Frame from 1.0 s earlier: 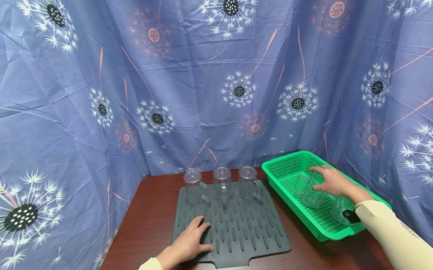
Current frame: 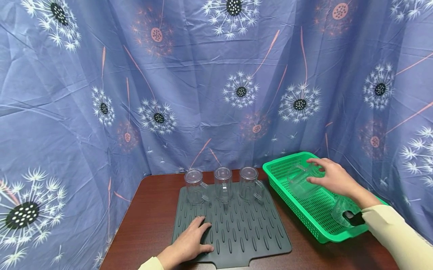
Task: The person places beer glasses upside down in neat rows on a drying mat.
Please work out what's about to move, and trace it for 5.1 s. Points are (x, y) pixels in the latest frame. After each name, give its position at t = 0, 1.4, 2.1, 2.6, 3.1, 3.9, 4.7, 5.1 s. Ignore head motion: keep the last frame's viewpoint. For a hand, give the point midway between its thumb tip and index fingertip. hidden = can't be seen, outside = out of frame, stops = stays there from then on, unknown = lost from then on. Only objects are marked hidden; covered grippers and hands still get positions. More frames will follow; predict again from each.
clear beer glass with handle: (306, 182) (296, 169) (289, 169) (279, 174) (270, 179) (256, 192) (244, 202) (237, 210)
left hand: (217, 238) (216, 238) (216, 238) (216, 239) (217, 239) (216, 239) (216, 232) (216, 228)
right hand: (311, 170) (307, 158) (303, 156) (293, 160) (285, 166) (269, 177) (256, 188) (249, 194)

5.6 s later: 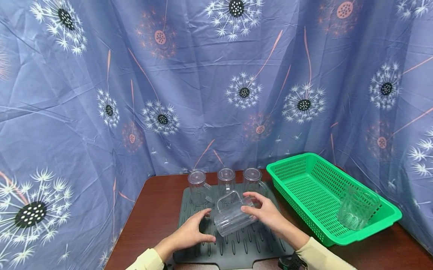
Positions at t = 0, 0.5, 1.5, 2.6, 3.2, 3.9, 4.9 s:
clear beer glass with handle: (234, 216) (229, 218) (227, 219) (225, 220) (224, 221) (222, 221) (210, 217)
left hand: (218, 224) (217, 223) (219, 223) (219, 222) (217, 219) (214, 217) (203, 210)
right hand: (246, 201) (240, 203) (239, 204) (237, 208) (236, 209) (237, 212) (244, 213)

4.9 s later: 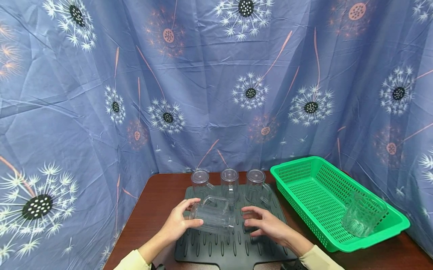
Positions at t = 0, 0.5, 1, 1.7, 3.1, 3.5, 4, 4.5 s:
clear beer glass with handle: (212, 218) (205, 217) (196, 218) stops
left hand: (206, 210) (203, 208) (199, 207) (199, 209) (205, 212) (205, 212) (207, 210) (219, 214)
right hand: (248, 215) (254, 216) (256, 215) (259, 212) (268, 201) (271, 198) (278, 192) (288, 187)

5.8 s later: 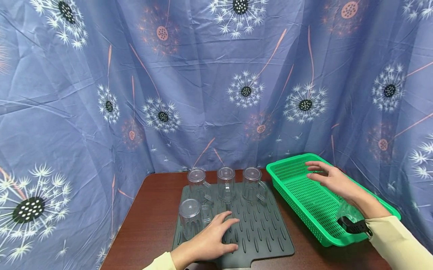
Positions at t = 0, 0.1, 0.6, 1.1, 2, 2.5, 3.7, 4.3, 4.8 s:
clear beer glass with handle: (354, 211) (354, 211) (354, 211) (354, 211) (354, 211) (354, 211) (354, 211) (349, 211) (345, 211)
left hand: (245, 234) (245, 235) (245, 240) (244, 243) (243, 245) stops
right hand: (312, 169) (313, 169) (320, 168) (322, 168) (324, 173) (328, 179) (340, 195) (340, 194) (336, 192)

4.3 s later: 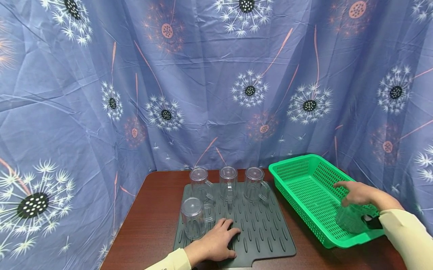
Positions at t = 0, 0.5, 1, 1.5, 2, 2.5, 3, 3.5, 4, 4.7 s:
clear beer glass with handle: (353, 213) (350, 212) (348, 212) (347, 211) (343, 208) (339, 204) (335, 200) (330, 194) (325, 187) (321, 181)
right hand: (343, 196) (339, 194) (344, 198) (342, 201) (338, 196) (336, 194) (334, 190) (329, 182) (325, 175) (323, 169)

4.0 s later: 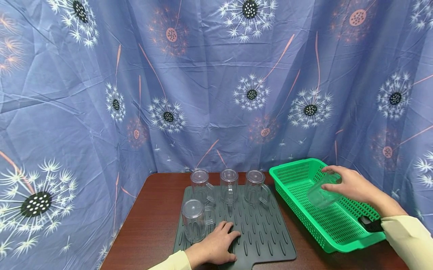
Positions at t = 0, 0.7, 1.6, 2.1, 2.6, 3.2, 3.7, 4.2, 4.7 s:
clear beer glass with handle: (326, 191) (322, 185) (316, 183) (310, 186) (299, 191) (286, 198) (280, 201) (273, 205) (266, 209)
right hand: (325, 179) (324, 173) (320, 170) (316, 175) (310, 180) (301, 185) (295, 188) (288, 192) (280, 196)

